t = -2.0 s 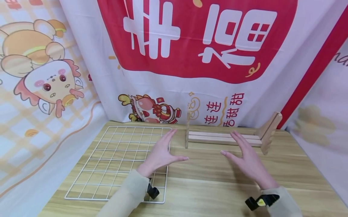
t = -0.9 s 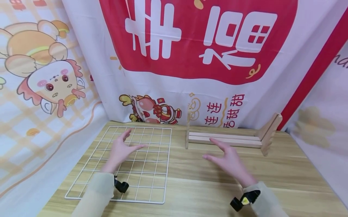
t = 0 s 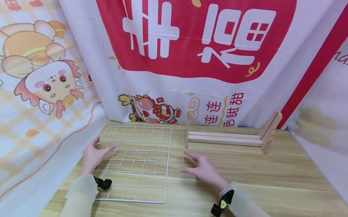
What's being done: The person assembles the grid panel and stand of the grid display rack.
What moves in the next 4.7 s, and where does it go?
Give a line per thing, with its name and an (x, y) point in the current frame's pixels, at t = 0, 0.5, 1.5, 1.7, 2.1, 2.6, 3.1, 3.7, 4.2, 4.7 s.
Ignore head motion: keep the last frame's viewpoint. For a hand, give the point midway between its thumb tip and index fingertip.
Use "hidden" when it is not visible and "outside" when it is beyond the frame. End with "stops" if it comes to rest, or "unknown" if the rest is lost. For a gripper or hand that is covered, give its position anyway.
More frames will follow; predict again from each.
white wire grid panel: (130, 156) (130, 156) (137, 156) (137, 156) (137, 156) (137, 156) (136, 154) (139, 152) (139, 146) (140, 140)
left hand: (104, 140) (103, 142) (106, 143) (105, 144) (104, 144) (98, 144) (99, 140) (97, 135) (95, 129) (92, 121)
right hand: (180, 160) (173, 165) (170, 163) (171, 163) (172, 162) (171, 163) (172, 160) (175, 154) (177, 150) (181, 144)

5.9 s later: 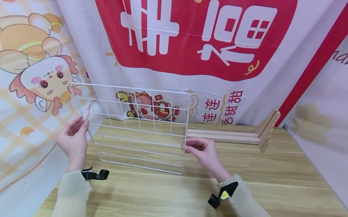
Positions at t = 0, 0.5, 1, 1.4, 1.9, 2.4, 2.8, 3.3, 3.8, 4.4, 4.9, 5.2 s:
left hand: (82, 118) (82, 115) (96, 114) (106, 117) (109, 115) (108, 117) stops
right hand: (181, 144) (181, 143) (181, 143) (181, 143) (182, 143) (182, 143) (190, 144) (213, 142) (233, 144) (258, 150) (272, 148) (271, 142)

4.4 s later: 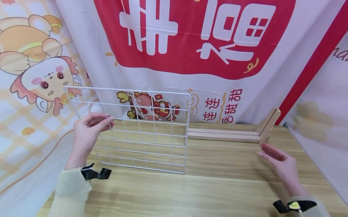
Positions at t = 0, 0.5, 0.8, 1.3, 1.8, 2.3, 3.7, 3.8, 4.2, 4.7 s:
wooden rack stand: (223, 134) (223, 134) (223, 134) (223, 134) (223, 134) (224, 135) (215, 141) (215, 141) (215, 141) (212, 141)
right hand: (258, 148) (272, 146) (272, 140) (270, 122) (269, 113) (269, 113) (263, 126) (263, 126) (263, 125) (260, 124)

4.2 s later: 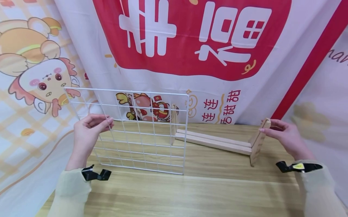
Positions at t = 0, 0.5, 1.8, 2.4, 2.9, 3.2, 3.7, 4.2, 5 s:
white wire grid panel: (135, 139) (135, 139) (135, 139) (139, 138) (140, 138) (139, 138) (140, 138) (146, 140) (155, 146)
wooden rack stand: (213, 142) (211, 141) (192, 148) (185, 150) (183, 150) (182, 151) (179, 153) stops
left hand: (108, 118) (107, 118) (108, 117) (110, 116) (113, 115) (114, 115) (114, 115) (119, 116) (131, 118)
right hand: (260, 126) (257, 125) (236, 128) (229, 129) (226, 130) (226, 131) (223, 133) stops

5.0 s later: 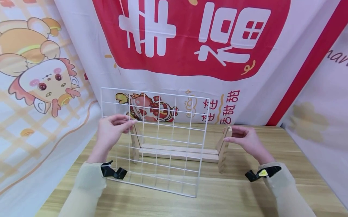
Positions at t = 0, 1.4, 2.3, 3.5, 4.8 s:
white wire grid panel: (154, 146) (178, 122) (186, 103) (184, 87) (181, 82)
left hand: (131, 119) (151, 88) (158, 65) (155, 50) (150, 45)

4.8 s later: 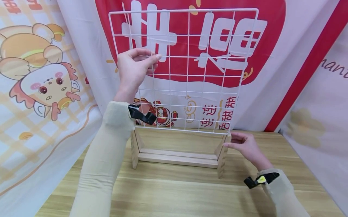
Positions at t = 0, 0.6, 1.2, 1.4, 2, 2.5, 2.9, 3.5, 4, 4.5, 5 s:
white wire grid panel: (182, 87) (183, 89) (184, 92) (185, 93) (183, 95) (182, 98) (182, 100) (186, 106) (185, 108) (184, 110) (183, 115)
left hand: (153, 51) (156, 54) (157, 58) (157, 59) (156, 62) (155, 66) (154, 68) (160, 72) (159, 75) (157, 79) (157, 84)

